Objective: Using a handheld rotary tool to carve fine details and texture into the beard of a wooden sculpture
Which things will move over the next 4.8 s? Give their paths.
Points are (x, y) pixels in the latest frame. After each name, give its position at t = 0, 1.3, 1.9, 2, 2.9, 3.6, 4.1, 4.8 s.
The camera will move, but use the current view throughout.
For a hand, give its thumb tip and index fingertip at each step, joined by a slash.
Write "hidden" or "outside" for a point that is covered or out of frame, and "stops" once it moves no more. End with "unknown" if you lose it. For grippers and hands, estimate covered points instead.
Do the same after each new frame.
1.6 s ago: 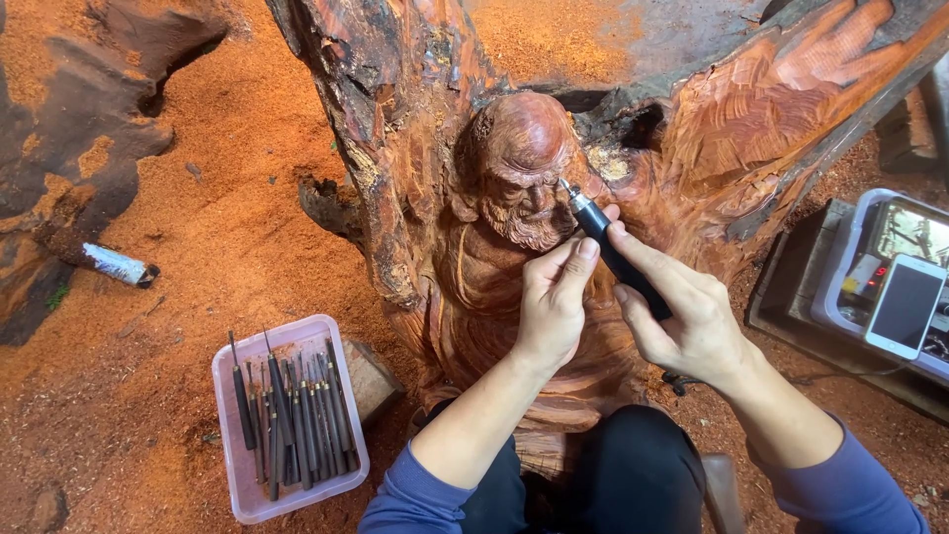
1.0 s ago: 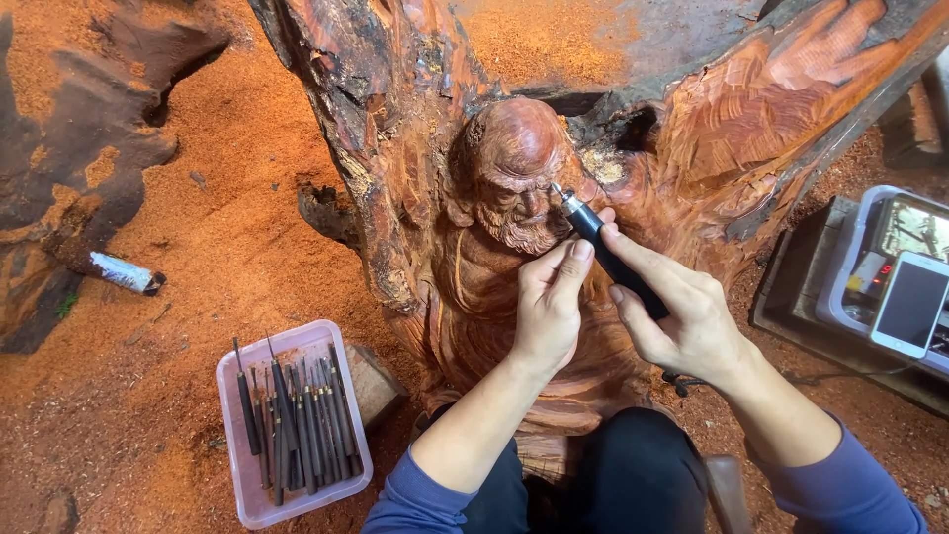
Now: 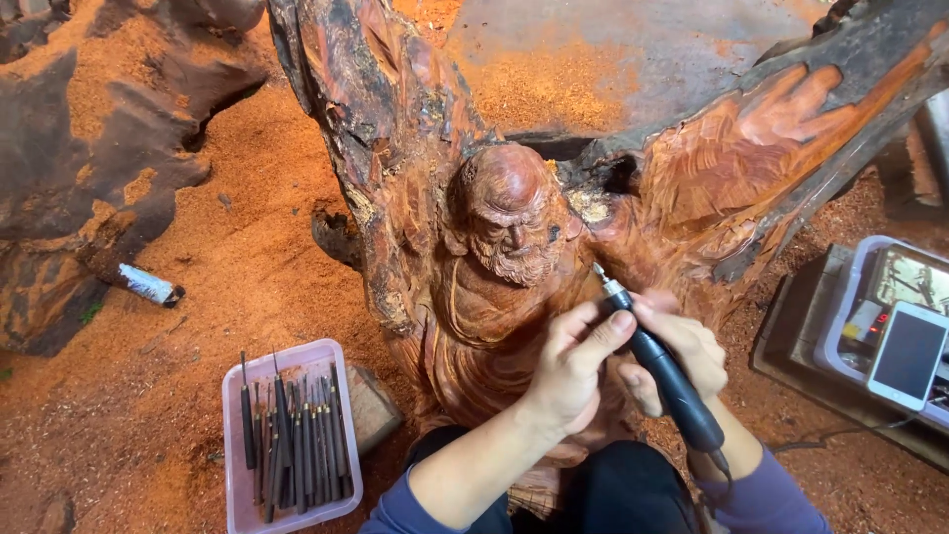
black handheld rotary carving tool: (663, 368) (618, 308) (619, 304) (620, 303) (624, 298) stops
left hand: (630, 310)/(644, 299) (546, 266)/(571, 278) (549, 260)/(575, 269) (550, 260)/(577, 265) (548, 255)/(574, 266) (553, 255)/(578, 263) stops
right hand: (607, 367)/(632, 305) (560, 278)/(562, 242) (562, 275)/(562, 241) (568, 274)/(565, 241) (566, 270)/(565, 239) (569, 272)/(568, 239) stops

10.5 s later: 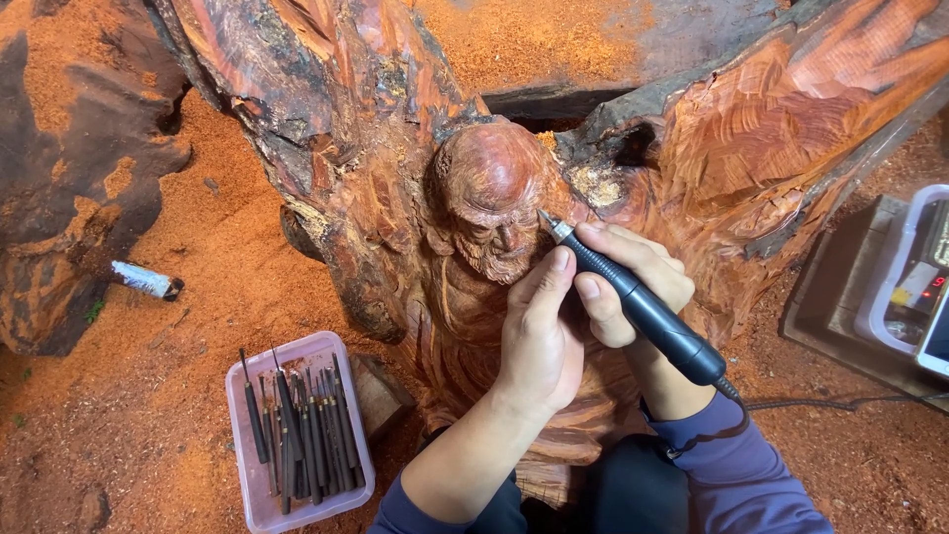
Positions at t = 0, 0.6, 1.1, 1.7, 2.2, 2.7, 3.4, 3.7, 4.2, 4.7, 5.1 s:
black handheld rotary carving tool: (642, 307) (656, 301) (668, 277) (663, 279) (663, 281) (663, 282) (664, 292) (737, 337) (878, 462) (664, 451) (860, 357)
left hand: (563, 248)/(592, 260) (580, 250)/(603, 244) (581, 245)/(600, 232) (575, 243)/(597, 237) (575, 243)/(596, 240) (576, 246)/(597, 233) (577, 251)/(597, 237) (605, 258)/(632, 241) (619, 267)/(636, 242) (635, 287)/(645, 258) (621, 297)/(639, 263)
right hand: (575, 279)/(578, 230) (595, 281)/(600, 227) (606, 262)/(596, 211) (596, 259)/(588, 211) (593, 261)/(588, 211) (598, 267)/(591, 216) (603, 270)/(597, 220) (696, 301)/(717, 250) (846, 389)/(882, 359) (580, 366)/(604, 340) (814, 288)/(833, 228)

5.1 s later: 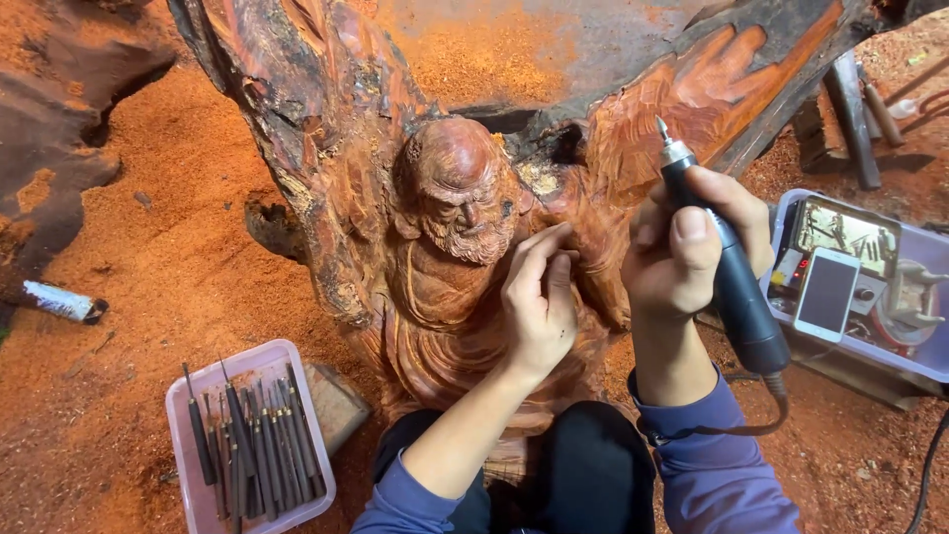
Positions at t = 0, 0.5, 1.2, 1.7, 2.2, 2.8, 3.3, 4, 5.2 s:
black handheld rotary carving tool: (727, 264) (626, 280) (570, 257) (571, 252) (568, 300) (475, 340) (457, 318) (444, 307) (448, 312)
left hand: (561, 253)/(573, 223) (550, 240)/(571, 207) (512, 217)/(529, 196) (515, 213)/(529, 194) (521, 236)/(538, 219) (447, 262)/(482, 257) (433, 247)/(462, 257) (421, 238)/(449, 249) (426, 242)/(447, 259)
right hand: (692, 215)/(702, 175) (598, 265)/(589, 209) (523, 246)/(517, 197) (526, 243)/(519, 197) (528, 280)/(533, 225) (424, 359)/(450, 275) (418, 310)/(424, 267) (416, 293)/(419, 255) (417, 300)/(424, 260)

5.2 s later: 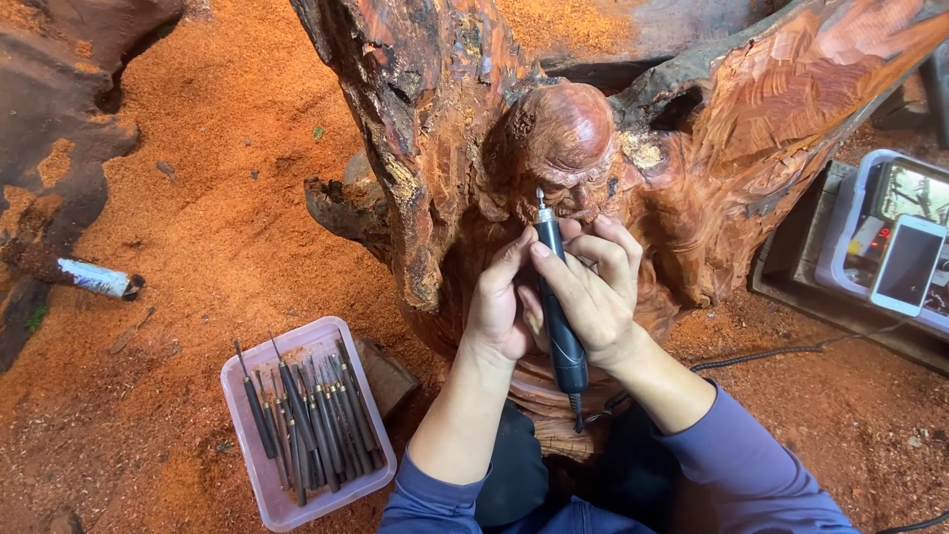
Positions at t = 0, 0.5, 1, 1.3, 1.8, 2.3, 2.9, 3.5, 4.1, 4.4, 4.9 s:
black handheld rotary carving tool: (560, 304) (565, 309) (564, 306) (567, 309) (572, 309) (573, 305) (581, 307) (584, 306) (593, 333) (591, 324) (578, 305)
left hand: (533, 227)/(558, 246) (543, 224)/(567, 245) (539, 224)/(557, 251) (547, 227)/(565, 254) (550, 222)/(572, 249) (545, 226)/(571, 253) (554, 228)/(580, 254) (557, 226)/(582, 249) (581, 254)/(618, 264) (578, 259)/(606, 267) (563, 244)/(579, 262)
right hand: (520, 291)/(532, 247) (527, 294)/(538, 252) (526, 291)/(537, 248) (530, 294)/(543, 254) (533, 295)/(546, 252) (532, 294)/(545, 249) (539, 294)/(551, 251) (546, 294)/(555, 252) (583, 321)/(577, 292) (576, 353)/(583, 267) (565, 315)/(586, 240)

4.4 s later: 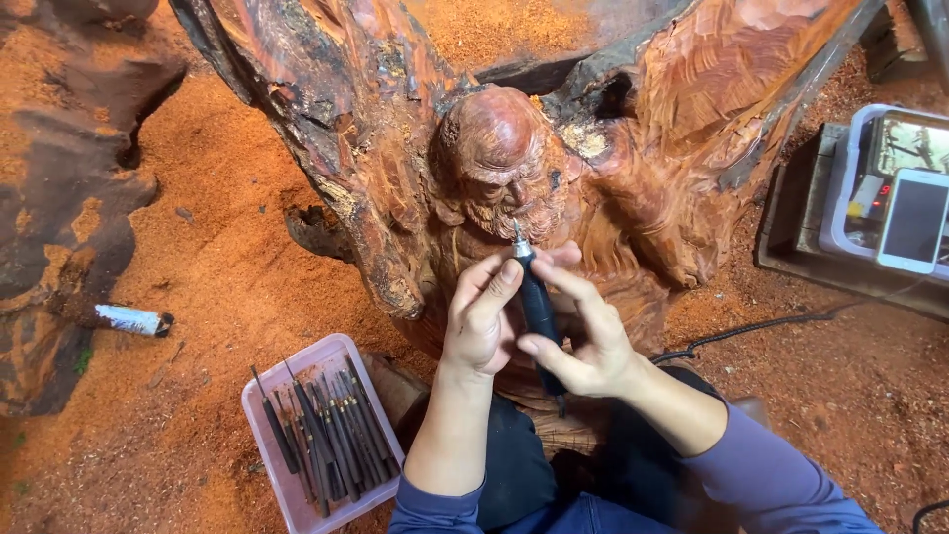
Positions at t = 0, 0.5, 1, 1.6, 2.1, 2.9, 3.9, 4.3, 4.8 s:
black handheld rotary carving tool: (538, 317) (522, 300) stops
left hand: (516, 257)/(549, 261) (500, 244)/(515, 260) (503, 236)/(523, 251) (506, 235)/(528, 249) (505, 238)/(525, 254) (508, 237)/(528, 250) (514, 234)/(531, 247) (520, 236)/(534, 251) (518, 228)/(530, 240)
right hand: (529, 347)/(526, 264) (515, 312)/(523, 238) (514, 307)/(523, 232) (515, 308)/(526, 234) stops

